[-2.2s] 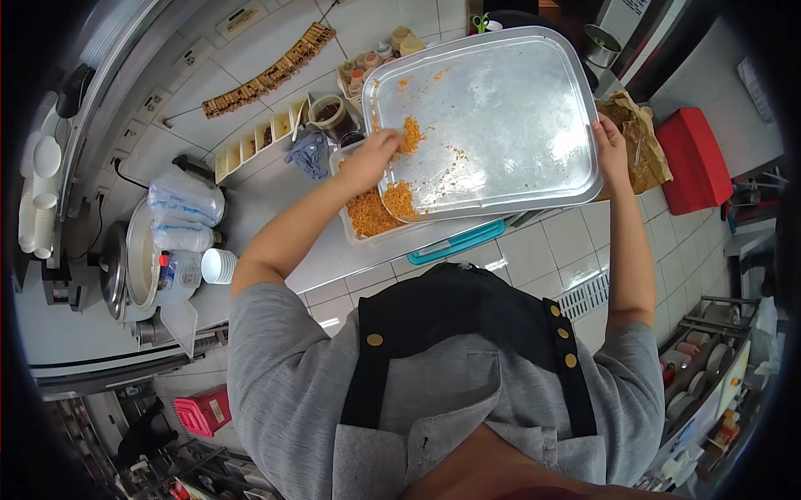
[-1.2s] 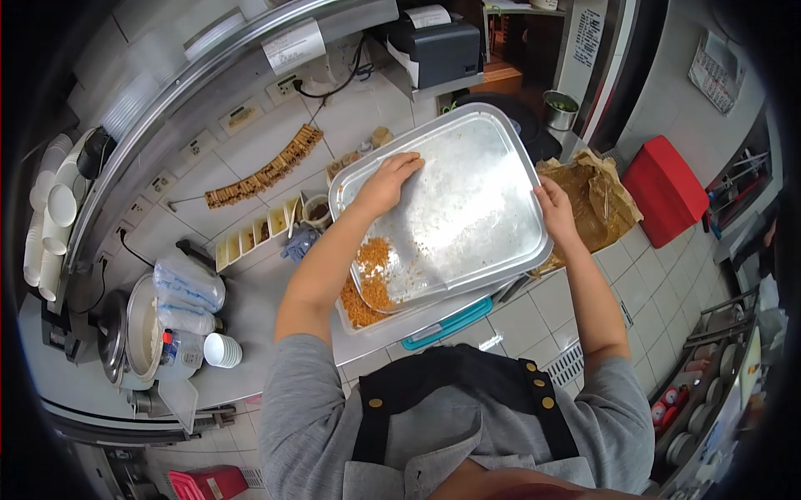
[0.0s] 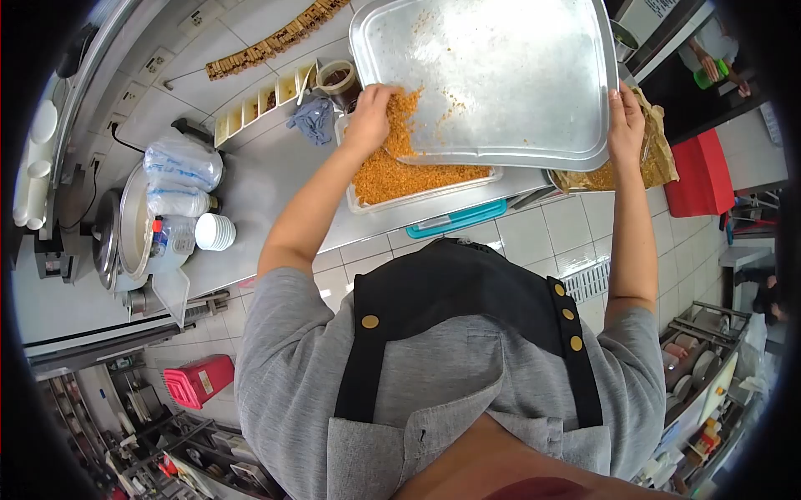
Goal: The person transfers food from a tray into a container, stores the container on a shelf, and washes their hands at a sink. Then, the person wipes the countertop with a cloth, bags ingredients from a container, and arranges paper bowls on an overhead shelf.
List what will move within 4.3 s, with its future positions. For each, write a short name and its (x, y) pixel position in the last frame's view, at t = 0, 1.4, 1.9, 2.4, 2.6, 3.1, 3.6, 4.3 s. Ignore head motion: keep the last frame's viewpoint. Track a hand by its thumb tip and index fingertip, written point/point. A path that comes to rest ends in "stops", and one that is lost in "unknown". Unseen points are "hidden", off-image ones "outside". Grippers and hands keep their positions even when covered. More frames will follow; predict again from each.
large silver metal tray: (486, 75) (470, 49) (477, 48) (473, 52) (473, 52) (509, 92) (607, 139) (592, 137)
left hand: (379, 114)/(394, 92) (408, 120)/(430, 111) (389, 140)/(403, 134) (391, 146)/(409, 140) (396, 141)/(416, 138) (363, 129)/(367, 122) (365, 133)/(363, 125) (365, 129)/(361, 124)
right hand: (612, 90)/(608, 78) (607, 71)/(609, 53) (621, 65)/(620, 47) (618, 71)/(619, 53) (617, 73)/(619, 54) (621, 148)/(624, 136) (644, 222)/(642, 216) (663, 157)/(663, 153)

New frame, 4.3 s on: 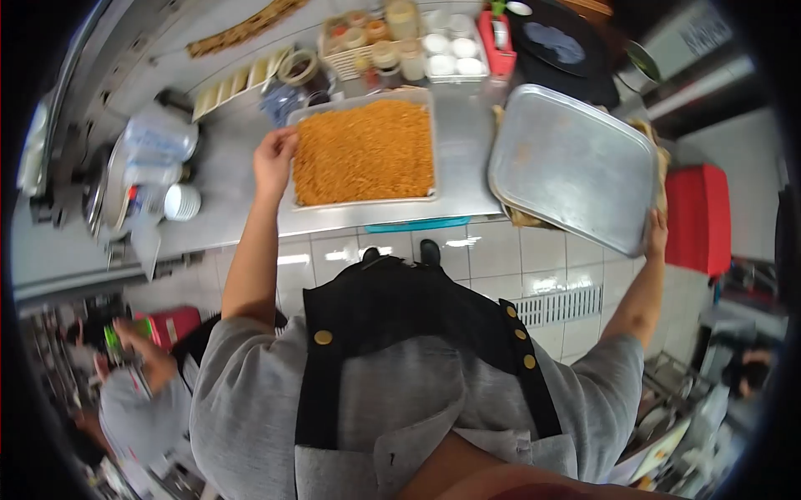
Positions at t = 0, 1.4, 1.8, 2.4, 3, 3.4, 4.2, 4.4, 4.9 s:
large silver metal tray: (576, 167) (578, 168) (570, 166) (558, 179) (317, 274) (258, 374) (315, 482) (303, 494) (211, 452)
tray lined with brown baking paper: (532, 210) (670, 211) (667, 206) (681, 287) (316, 266) (189, 292) (249, 472) (241, 481) (160, 425)
left hand: (295, 137)/(295, 130) (357, 160)/(353, 141) (387, 213)/(381, 192) (315, 317)/(300, 305) (281, 408)/(266, 403) (314, 455)/(302, 457) outside outside outside
right hand: (652, 210)/(655, 205) (581, 226)/(582, 222) (588, 237)/(584, 229) (597, 266)/(591, 248) (417, 322)/(404, 290) (319, 367)/(302, 356) (315, 456)/(311, 458) (298, 470)/(295, 471) (218, 435)/(215, 433)

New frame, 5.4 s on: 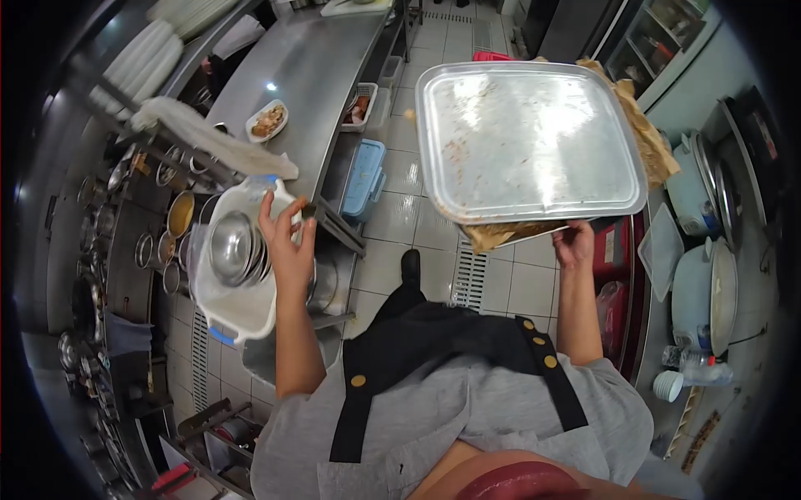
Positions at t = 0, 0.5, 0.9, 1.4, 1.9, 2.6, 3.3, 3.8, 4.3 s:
large silver metal tray: (531, 142) (539, 66) (511, 12) outside outside outside outside outside outside
tray lined with brown baking paper: (638, 137) (616, 70) (565, 17) outside outside outside outside outside outside
left hand: (308, 221)/(301, 201) (400, 21)/(402, 11) outside outside outside outside outside outside outside
right hand: (567, 222)/(568, 209) (558, 109)/(563, 105) (523, 35)/(524, 35) outside outside outside outside outside outside

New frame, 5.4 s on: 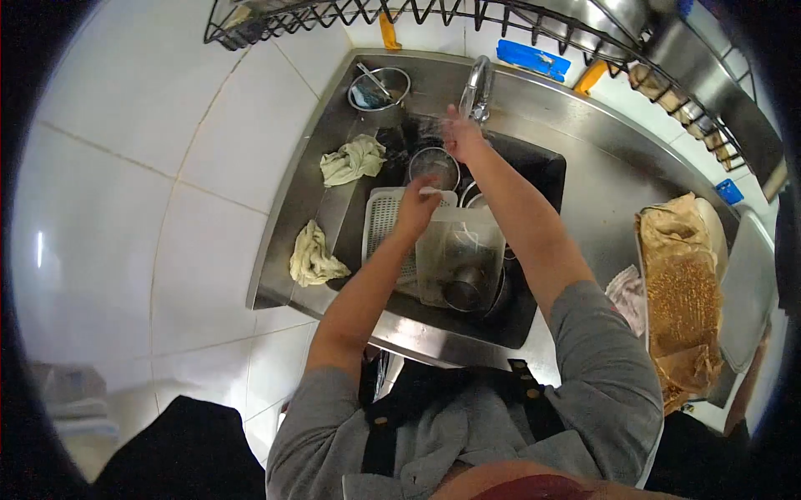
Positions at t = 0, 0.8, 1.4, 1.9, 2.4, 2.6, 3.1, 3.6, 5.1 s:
left hand: (441, 193)/(434, 179) (407, 66)/(411, 68) (392, 76)/(392, 80) (485, 133)/(488, 136) (487, 131)/(481, 141) (493, 143)/(487, 142) (460, 122)/(466, 135) (472, 127)/(468, 132) (481, 114)/(477, 115)
right hand: (445, 119)/(442, 118) (452, 127)/(446, 130) (459, 132)/(448, 132) (494, 126)/(474, 122) (444, 144)/(451, 146) (438, 146)/(447, 148) (472, 118)/(451, 125) (445, 157)/(446, 144) outside

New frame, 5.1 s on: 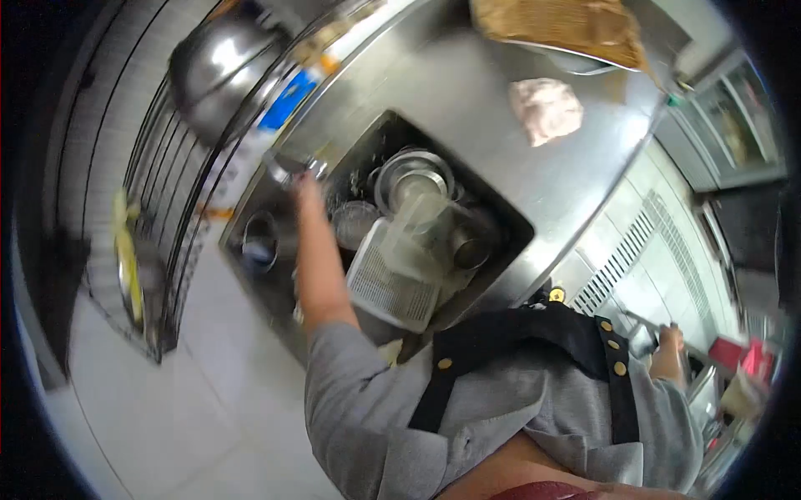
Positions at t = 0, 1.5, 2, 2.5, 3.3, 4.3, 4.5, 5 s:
white hand towel: hidden (732, 411) (747, 382) (715, 434) (705, 417) hidden hidden hidden
left hand: (313, 167)/(314, 170) (765, 272)/(771, 264) unknown

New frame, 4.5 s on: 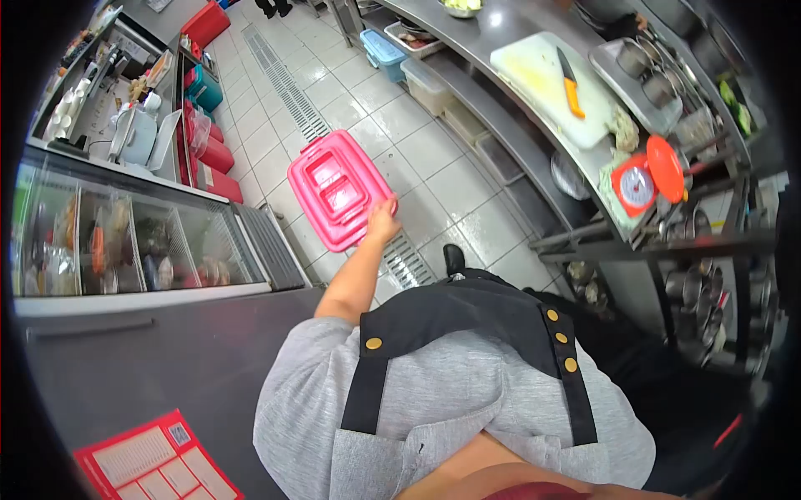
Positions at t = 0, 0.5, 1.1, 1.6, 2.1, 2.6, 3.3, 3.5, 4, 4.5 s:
translucent plastic lid: (164, 141) (164, 141) (164, 141) (164, 141) (173, 93) (185, 26) (160, 61) stops
left hand: (398, 221)/(395, 205) (299, 263)/(295, 270) (327, 19)/(326, 18) (191, 103)/(198, 118) (184, 81)/(184, 82) (171, 35)/(175, 34) (153, 70)/(150, 75) (153, 74)/(150, 79) (155, 74)/(153, 78) (157, 72)/(161, 74)
right hand: (553, 323)/(552, 327) (483, 123)/(485, 125) (352, 24)/(355, 29) (269, 11)/(270, 13) (246, 18)/(247, 19) (194, 24)/(195, 30) (169, 47)/(168, 48) (162, 53)/(161, 54) stops

